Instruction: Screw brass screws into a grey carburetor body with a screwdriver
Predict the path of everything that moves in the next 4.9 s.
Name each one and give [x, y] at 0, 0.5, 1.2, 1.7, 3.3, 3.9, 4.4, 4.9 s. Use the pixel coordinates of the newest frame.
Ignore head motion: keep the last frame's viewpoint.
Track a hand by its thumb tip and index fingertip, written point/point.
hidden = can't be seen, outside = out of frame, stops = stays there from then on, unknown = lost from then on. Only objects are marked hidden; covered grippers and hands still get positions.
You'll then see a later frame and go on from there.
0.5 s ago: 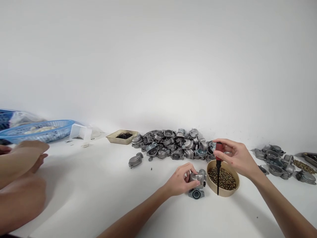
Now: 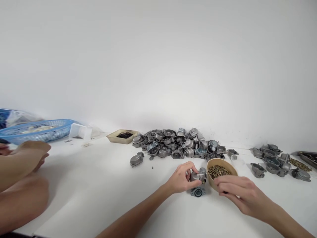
red-handled screwdriver: [219, 182] [219, 205] [215, 206] hidden [210, 197] stops
grey carburetor body: [198, 182] [200, 188] [200, 188] [197, 185] hidden [298, 177] [303, 181] [309, 179]
left hand: [201, 181]/[196, 175] [207, 198]/[199, 183] [192, 166]/[190, 173] [189, 160]/[188, 169] [188, 171]/[187, 178] [189, 171]/[187, 178] [188, 172]/[188, 177] [193, 176]/[194, 176]
right hand: [225, 187]/[218, 194] outside/[223, 231] [223, 224]/[209, 213] [193, 185]/[195, 175] unknown

